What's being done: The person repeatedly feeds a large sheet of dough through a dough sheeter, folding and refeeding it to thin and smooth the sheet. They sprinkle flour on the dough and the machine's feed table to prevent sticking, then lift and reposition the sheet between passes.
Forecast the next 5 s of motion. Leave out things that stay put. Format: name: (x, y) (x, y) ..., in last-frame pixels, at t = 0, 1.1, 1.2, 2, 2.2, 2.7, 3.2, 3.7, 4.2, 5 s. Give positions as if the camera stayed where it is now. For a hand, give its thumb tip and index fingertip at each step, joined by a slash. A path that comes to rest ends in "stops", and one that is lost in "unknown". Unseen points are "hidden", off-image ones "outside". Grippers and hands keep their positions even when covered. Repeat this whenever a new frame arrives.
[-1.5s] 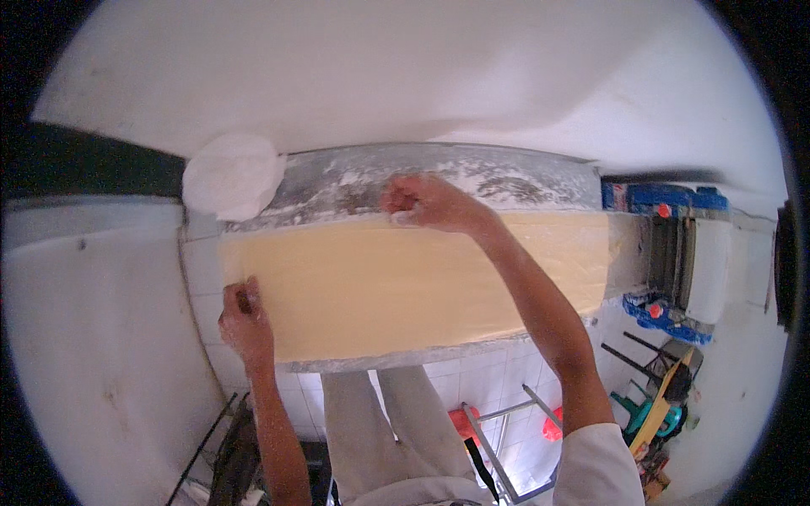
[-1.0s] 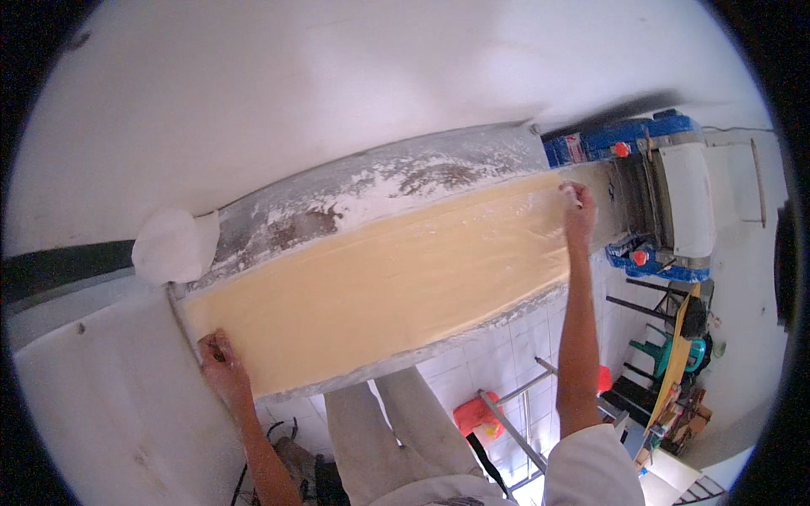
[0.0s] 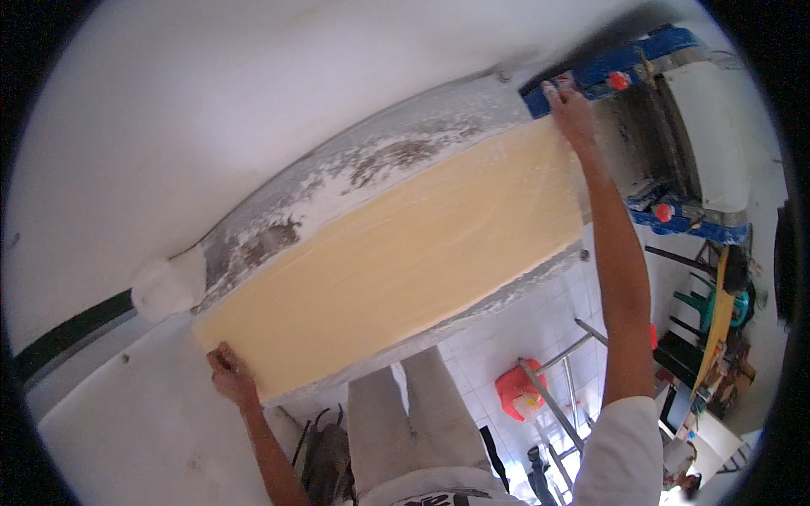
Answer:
long yellow dough sheet: (402, 259) (378, 273) (377, 276) (378, 258) (375, 258) (375, 259) (374, 263) (370, 270) (361, 282) (359, 284)
left hand: (225, 346)/(224, 353) (229, 317)/(226, 310) (228, 317)/(225, 310) (261, 282)/(257, 267) (257, 280)/(256, 270) (261, 277)/(258, 269) (258, 277)/(255, 270) (257, 292)/(252, 284) (218, 317)/(213, 314) (214, 322)/(213, 318)
right hand: (539, 84)/(553, 103) (360, 239)/(366, 225) (359, 238)/(366, 224) (339, 368)/(346, 363) (340, 363)/(347, 360) (342, 361)/(345, 362) (329, 365)/(339, 359) (292, 375)/(307, 354) (253, 407)/(260, 378) (258, 415)/(272, 382)

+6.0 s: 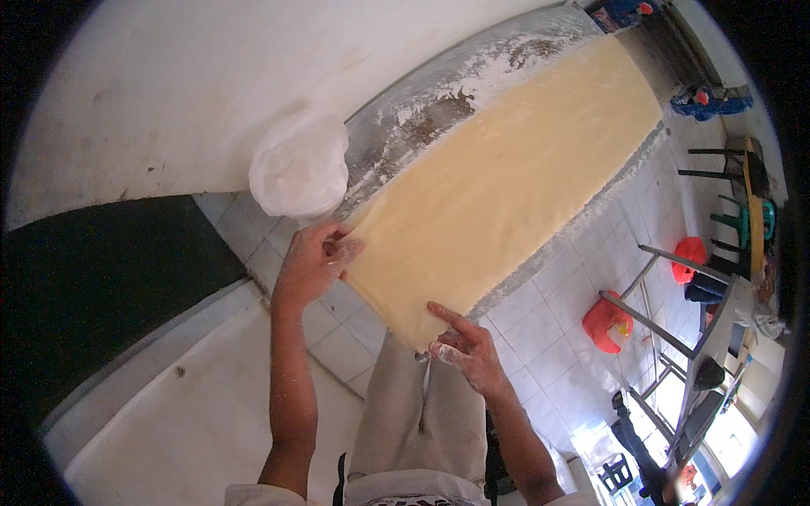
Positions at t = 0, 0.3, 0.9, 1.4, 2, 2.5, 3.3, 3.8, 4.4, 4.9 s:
long yellow dough sheet: (509, 180) (506, 181) (524, 172) (547, 137) (552, 139) (537, 152) (511, 185) stops
left hand: (362, 243)/(353, 242) (334, 252)/(322, 246) (452, 265)/(427, 222) (386, 261)/(336, 250) (395, 252)/(352, 239) (396, 252)/(350, 243) (406, 257)/(361, 244) (397, 266)/(348, 254) (409, 253)/(387, 230) (387, 182)/(384, 175)
right hand: (433, 348)/(436, 303) (413, 379)/(417, 328) (446, 369)/(436, 330) (656, 97)/(654, 97) (641, 82)/(635, 83) (634, 87)/(637, 87) (575, 117)/(579, 75) (496, 160)/(493, 103) (451, 125)/(442, 120) (442, 107)/(436, 113)

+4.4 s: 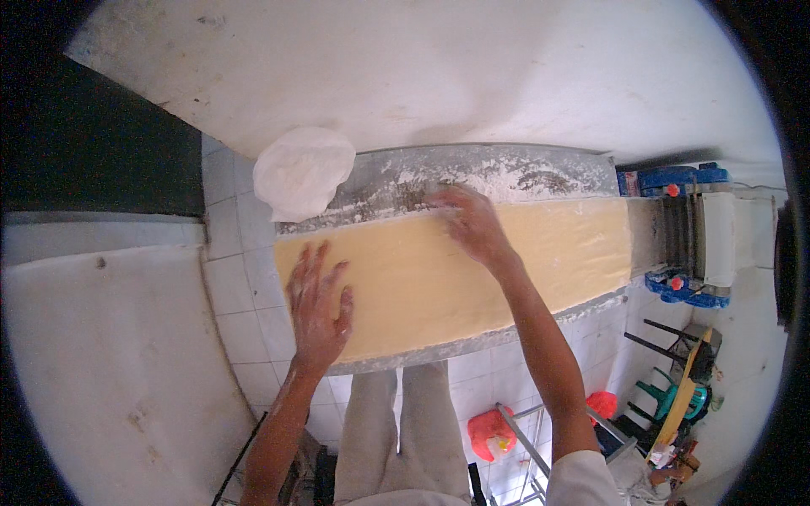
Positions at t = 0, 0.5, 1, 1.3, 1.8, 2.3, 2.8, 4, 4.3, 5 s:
left hand: (344, 288)/(336, 260) (360, 220)/(360, 213) (458, 183)/(452, 184) (403, 191)/(396, 179) (422, 200)/(425, 199) (477, 205)/(474, 208) (427, 187)/(429, 172) (475, 197)/(468, 203) (429, 201)/(426, 197) (465, 183)/(457, 181)
right hand: (437, 205)/(433, 196) (441, 186)/(433, 187) (540, 181)/(536, 187) (501, 164)/(489, 159) (528, 180)/(514, 183) (512, 200)/(501, 200) (477, 169)/(461, 163) (505, 196)/(493, 196) (496, 168)/(480, 164) (486, 186)/(478, 186)

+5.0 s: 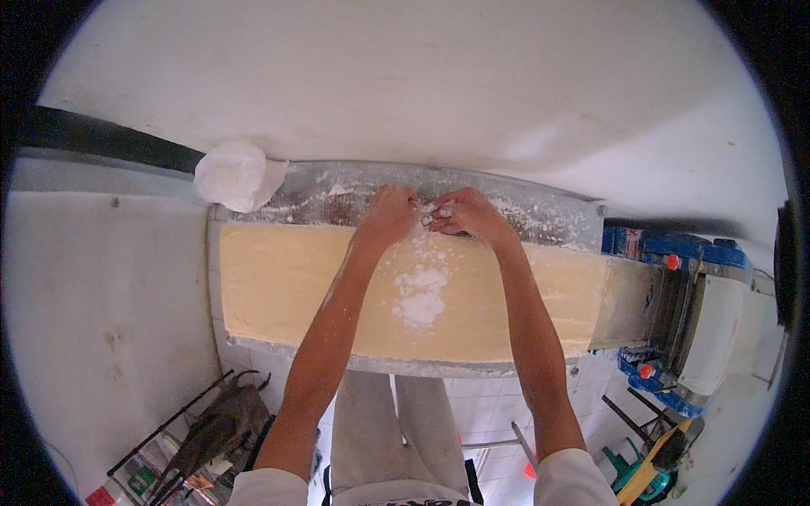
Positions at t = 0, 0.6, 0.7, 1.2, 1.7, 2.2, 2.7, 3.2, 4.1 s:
left hand: (418, 205)/(415, 202) (343, 281)/(341, 241) (318, 275)/(308, 232) (251, 289)/(233, 255) (262, 293)/(248, 254) (274, 288)/(265, 246) (265, 271)/(249, 236) (291, 280)/(275, 246) (569, 351)/(585, 318)
right hand: (442, 213)/(438, 212) (439, 271)/(467, 239) (389, 275)/(418, 238) (396, 267)/(428, 240) (477, 264)/(518, 252) (303, 289)/(319, 260) (323, 281)/(348, 250) (589, 269)/(627, 254) (622, 318)/(637, 305)

